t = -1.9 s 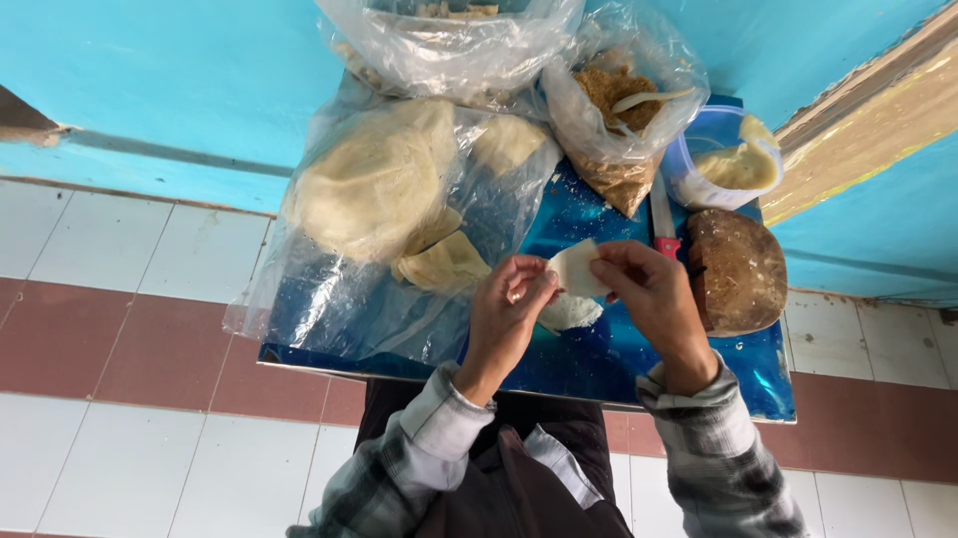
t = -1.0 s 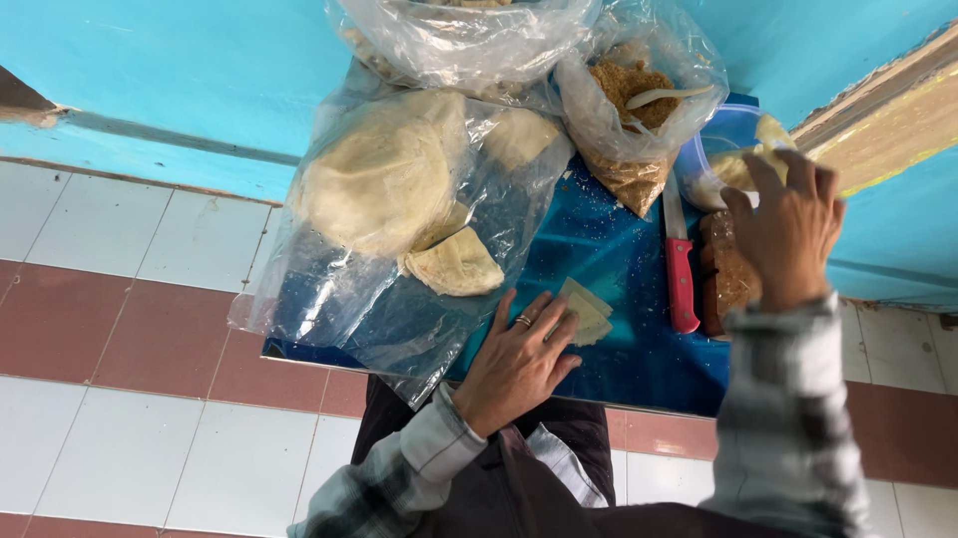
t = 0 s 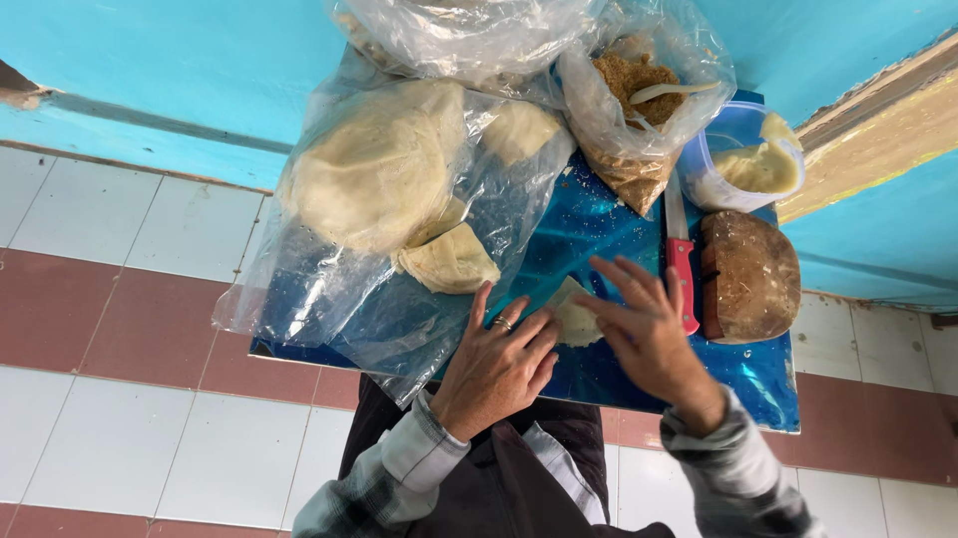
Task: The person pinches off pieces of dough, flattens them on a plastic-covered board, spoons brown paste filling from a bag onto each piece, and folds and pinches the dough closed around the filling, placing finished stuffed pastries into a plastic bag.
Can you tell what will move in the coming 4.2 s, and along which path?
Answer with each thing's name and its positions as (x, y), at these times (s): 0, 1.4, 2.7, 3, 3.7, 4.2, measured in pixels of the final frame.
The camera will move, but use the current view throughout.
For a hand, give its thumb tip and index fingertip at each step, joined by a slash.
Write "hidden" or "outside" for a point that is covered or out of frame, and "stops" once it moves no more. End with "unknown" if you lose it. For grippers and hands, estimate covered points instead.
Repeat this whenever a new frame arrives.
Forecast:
long cream plastic spoon: (663, 90) (663, 90) (663, 90) (663, 90) (571, 129) (562, 129)
left hand: (554, 357)/(554, 327) (511, 348)/(512, 324) (495, 338)/(494, 314) (491, 337)/(491, 315) (483, 329)/(484, 306) (478, 323)/(478, 300)
right hand: (608, 323)/(581, 299) (652, 218)/(677, 206) (543, 296)/(508, 271) (554, 306)/(517, 285) (574, 135)/(572, 126) (562, 124)/(559, 123)

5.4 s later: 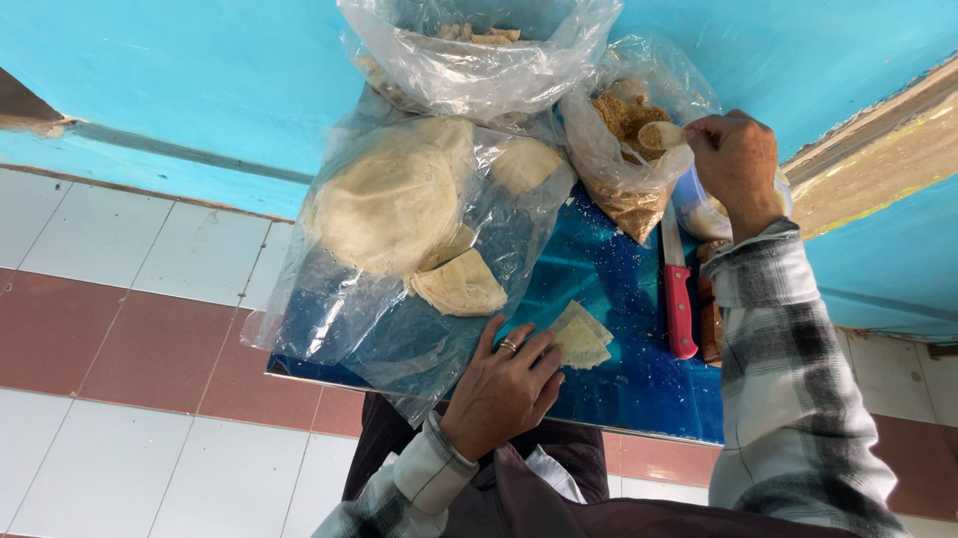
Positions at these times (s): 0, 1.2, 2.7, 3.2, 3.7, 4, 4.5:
long cream plastic spoon: (669, 134) hidden (609, 114) stops
small translucent plastic spoon: hidden hidden (608, 157) (643, 134) (639, 151) (618, 236) (567, 346)
left hand: (559, 379)/(557, 354) (528, 348)/(525, 321) (531, 352)/(528, 327) (545, 351)/(545, 328) (536, 356)/(537, 334) (524, 346)/(522, 328) (537, 358)/(524, 352)
right hand: (687, 132)/(689, 126) (584, 84)/(576, 89) (606, 150)/(602, 155) (667, 139)/(658, 147) (665, 156)/(656, 167) (647, 246)/(642, 259) (586, 353)/(585, 347)

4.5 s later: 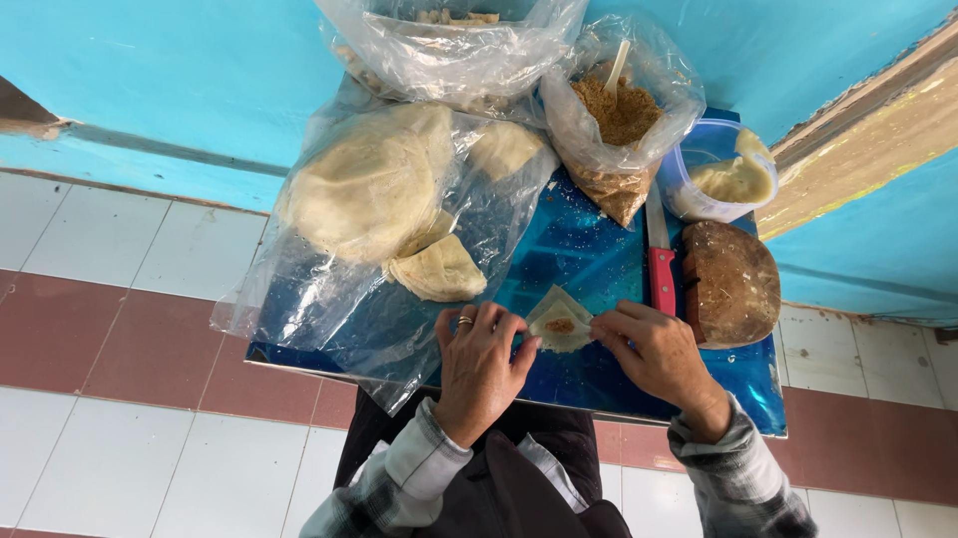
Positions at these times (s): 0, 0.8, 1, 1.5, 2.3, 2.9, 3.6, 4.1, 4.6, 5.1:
thin pale pastry wrapper: (560, 318) (560, 318) (560, 318) (560, 318) (560, 318) (527, 307) (537, 311) (540, 313) (543, 304) (544, 303)
small translucent plastic spoon: (573, 326) (561, 326) (565, 323) (563, 326) (591, 297) (594, 131) stops
left hand: (536, 341)/(520, 334) (529, 322)/(523, 321) (526, 321)/(520, 318) (524, 320)/(518, 317) (500, 317)/(494, 313) (504, 324)/(506, 312) (517, 341)/(526, 319) (519, 336)/(530, 323) (534, 330)/(539, 314) (532, 307)/(530, 293)
right hand: (597, 332)/(595, 326) (586, 323)/(586, 314) (587, 320)/(586, 310) (583, 320)/(583, 311) (601, 286)/(595, 296) (595, 164)/(611, 169) (553, 334)/(563, 327) (543, 346)/(552, 329) (548, 327)/(550, 318) (546, 319)/(548, 308)

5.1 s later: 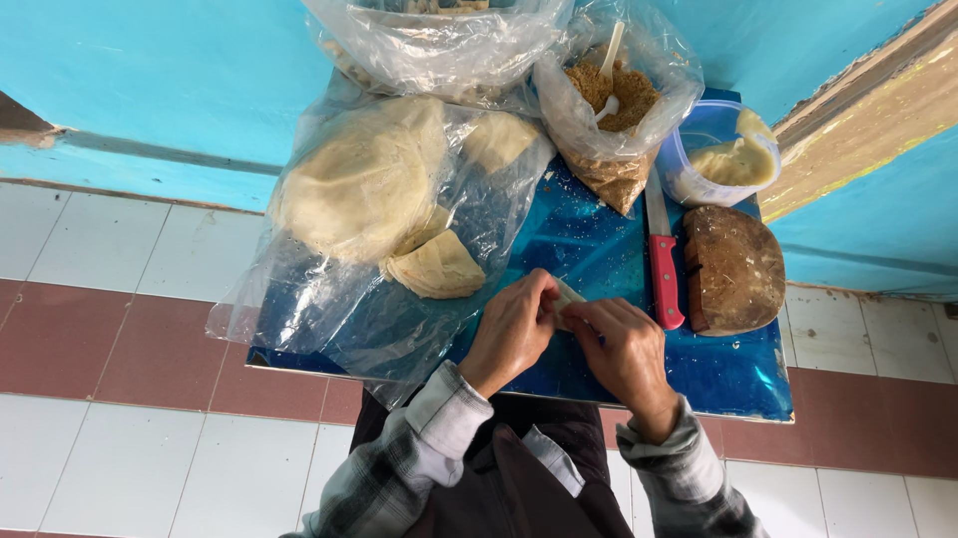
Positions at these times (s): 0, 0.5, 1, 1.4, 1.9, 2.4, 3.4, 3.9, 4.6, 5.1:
thin pale pastry wrapper: (564, 303) (559, 298) (558, 298) (559, 299) (564, 294) (554, 292) outside hidden hidden hidden
left hand: (551, 309)/(550, 294) (550, 323)/(547, 315) (544, 306)/(539, 298) (551, 307)/(546, 305) (545, 304)/(549, 297) (525, 298)/(528, 290) (483, 303)/(495, 285) (498, 293)/(506, 277) (509, 303)/(518, 285) (512, 310)/(518, 297)
right hand: (569, 323)/(570, 310) (563, 318)/(567, 304) (563, 324)/(564, 315) (565, 312)/(571, 298) (562, 309)/(566, 293) (546, 300)/(541, 278) outside (671, 191)/(681, 173) (623, 260)/(593, 243) (583, 308)/(547, 287)

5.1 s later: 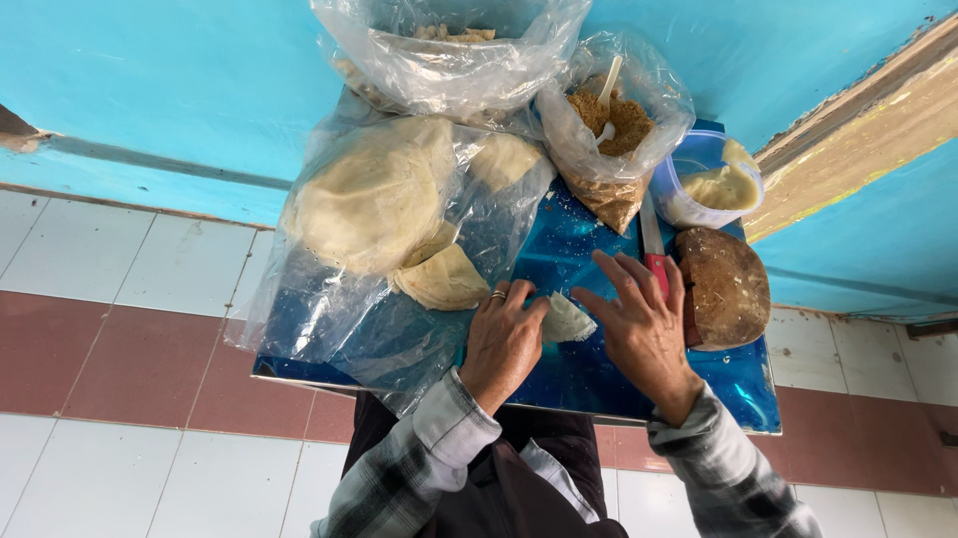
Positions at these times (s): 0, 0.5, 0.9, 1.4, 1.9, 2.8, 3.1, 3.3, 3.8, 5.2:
small translucent plastic spoon: (605, 134) (605, 134) (605, 134) (605, 134) (603, 125) (603, 132) (621, 121) (633, 121) (641, 131) (584, 324)
left hand: (537, 317)/(542, 304) (532, 311)/(538, 295) (531, 311)/(539, 293) (529, 296)/(536, 279) (533, 293)/(541, 277) (531, 291)/(538, 277) (532, 295)/(539, 281) (535, 299)/(543, 284) (544, 310)/(553, 295) (568, 331)/(573, 308)
right hand: (606, 316)/(573, 295) (591, 335)/(555, 309) (594, 338)/(558, 316) (588, 322)/(554, 304) (617, 108)/(605, 97) (618, 113)/(605, 116) (661, 110)/(644, 101) (676, 114)/(664, 106) (699, 134)/(690, 125) (664, 339)/(646, 323)

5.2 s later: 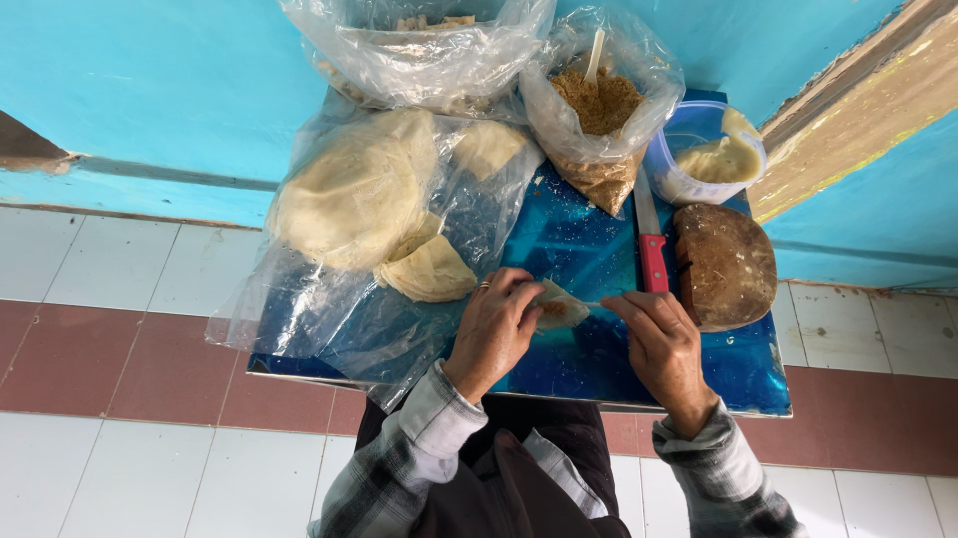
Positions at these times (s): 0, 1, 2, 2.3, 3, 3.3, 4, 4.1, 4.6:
thin pale pastry wrapper: (558, 308) (547, 299) (525, 290) (533, 287) (539, 284) (542, 281) (534, 279) stops
small translucent plastic spoon: (572, 306) (570, 316) (576, 113) stops
left hand: (537, 313)/(540, 289) (514, 310)/(527, 288) (502, 300)/(489, 295) (513, 296)/(506, 296) (532, 307)/(536, 295) (529, 294)/(531, 285) (528, 292)/(521, 284) (531, 292)/(526, 284) (527, 277)/(520, 277)
right hand: (633, 315)/(611, 299) (613, 316)/(592, 303) (568, 271)/(572, 268) (559, 295)/(567, 287) (552, 315)/(550, 284) (549, 303)/(547, 285) (543, 294)/(538, 281) (540, 286)/(539, 273) (540, 296)/(542, 286)

